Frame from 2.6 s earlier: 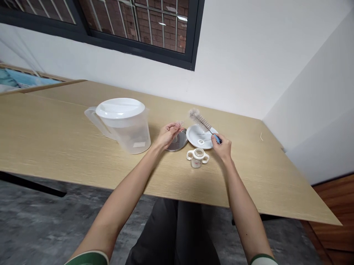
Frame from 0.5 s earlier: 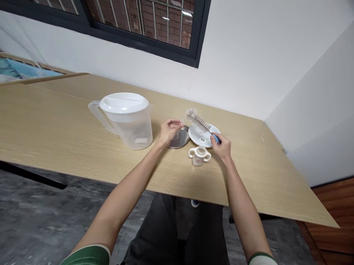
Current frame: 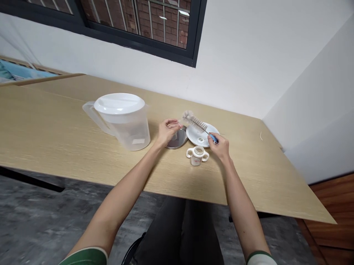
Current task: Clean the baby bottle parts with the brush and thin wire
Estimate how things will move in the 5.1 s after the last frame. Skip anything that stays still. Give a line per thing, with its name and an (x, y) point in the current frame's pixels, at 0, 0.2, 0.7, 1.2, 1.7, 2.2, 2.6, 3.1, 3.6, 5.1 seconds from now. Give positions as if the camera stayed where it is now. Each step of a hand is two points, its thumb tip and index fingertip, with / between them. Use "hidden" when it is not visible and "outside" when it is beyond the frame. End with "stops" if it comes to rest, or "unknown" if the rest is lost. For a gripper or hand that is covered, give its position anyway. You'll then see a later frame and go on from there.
bottle brush with blue handle: (201, 127) (202, 127) (203, 126) (202, 127) (203, 126) (199, 127) (200, 126) (197, 128) (199, 129) (219, 120)
left hand: (184, 126)/(177, 122) (184, 127)/(178, 122) (181, 124)/(176, 122) (179, 122)/(177, 123) (181, 123)/(178, 123) (181, 124)/(178, 123) (182, 125)/(176, 123) (182, 126)/(176, 122) (182, 128)/(177, 123) (181, 127)/(180, 131)
right hand: (209, 137)/(208, 134) (210, 137)/(209, 134) (211, 136)/(209, 134) (209, 137)/(208, 134) (210, 136)/(210, 134) (209, 137)/(208, 135) (209, 137)/(208, 134) (208, 138)/(207, 135) (209, 138)/(208, 136) (223, 132)/(222, 132)

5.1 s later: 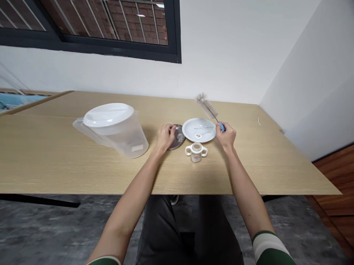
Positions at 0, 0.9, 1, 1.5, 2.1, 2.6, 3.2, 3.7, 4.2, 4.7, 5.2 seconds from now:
bottle brush with blue handle: (212, 113) (225, 108) (225, 107) (223, 108) (222, 108) (221, 108) (219, 109) (194, 123) stops
white bottle collar ring: (198, 136) (198, 136) (198, 136) (198, 136) (198, 136) (197, 134) (198, 125) (174, 120) (173, 123) (170, 122) (173, 124)
left hand: (176, 127)/(176, 131) (201, 135)/(199, 135) (201, 134)/(199, 135) (199, 130)/(199, 131) (193, 129)/(193, 131) (197, 132)/(199, 131) (200, 130)/(198, 122) (175, 125)/(170, 117) (172, 127)/(172, 122) (170, 125)/(168, 119) (171, 125)/(173, 124)
right hand: (218, 124)/(217, 125) (226, 120)/(223, 123) (227, 120)/(223, 122) (225, 120)/(222, 122) (224, 121)/(221, 123) (224, 120)/(221, 123) (223, 121)/(220, 124) (205, 131)/(203, 131) stops

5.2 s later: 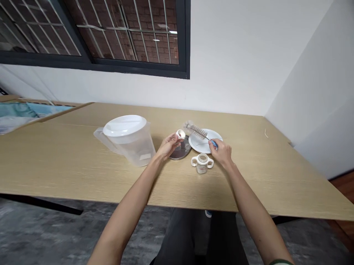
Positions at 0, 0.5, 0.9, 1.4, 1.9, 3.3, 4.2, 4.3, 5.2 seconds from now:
left hand: (179, 136)/(181, 134) (181, 138)/(178, 131) (177, 136)/(173, 129) (177, 136)/(175, 129) (178, 137)/(175, 131) (177, 135)/(177, 136) (176, 136)/(173, 136) (177, 137)/(173, 136) (182, 141)/(180, 135)

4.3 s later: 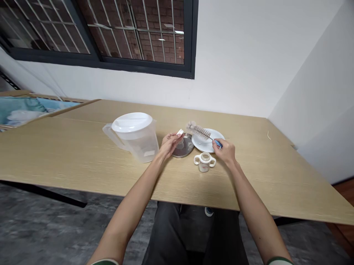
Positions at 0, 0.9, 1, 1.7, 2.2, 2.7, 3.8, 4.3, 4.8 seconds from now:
bottle brush with blue handle: (204, 133) (201, 136) (201, 136) (205, 133) (203, 134) (208, 129) (220, 125) (233, 126) (227, 139)
white bottle collar ring: (180, 133) (182, 135) (182, 134) (181, 134) (181, 134) (179, 133) (183, 148) stops
left hand: (180, 135)/(176, 134) (185, 139)/(183, 134) (185, 139)/(183, 133) (183, 137)/(183, 134) (182, 136)/(183, 133) (182, 136)/(180, 131) (185, 150)/(184, 146) (183, 152)/(182, 144) (180, 138)/(178, 143)
right hand: (214, 142)/(213, 141) (212, 143)/(210, 143) (212, 143)/(210, 143) (213, 142)/(212, 141) (212, 142)/(211, 141) (217, 139)/(216, 139) (226, 135)/(224, 137) (234, 137)/(234, 137) (231, 149)/(229, 145)

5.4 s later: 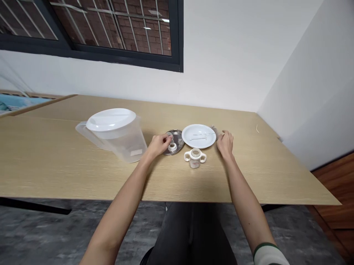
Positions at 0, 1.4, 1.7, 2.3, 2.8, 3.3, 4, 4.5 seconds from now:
thin cleaning wire: (201, 134) (223, 124) (223, 123) (219, 126) (200, 110) (186, 113) (187, 113) (184, 119)
clear straw piece with round top: (198, 138) (201, 137) (202, 137) (189, 123) (175, 125) (177, 127) (178, 129) (182, 132)
left hand: (173, 137)/(167, 146) (200, 137)/(199, 136) (202, 140)/(201, 138) (192, 127)/(188, 127) (176, 127)/(175, 127) (175, 130)/(178, 131) (176, 131)/(179, 132) (181, 133)/(183, 134)
right hand: (221, 135)/(221, 132) (236, 132)/(233, 133) (237, 132)/(234, 133) (238, 127)/(235, 129) (227, 99)/(226, 103) (209, 91)/(209, 95) (202, 97)/(200, 99) (190, 103)/(190, 107)

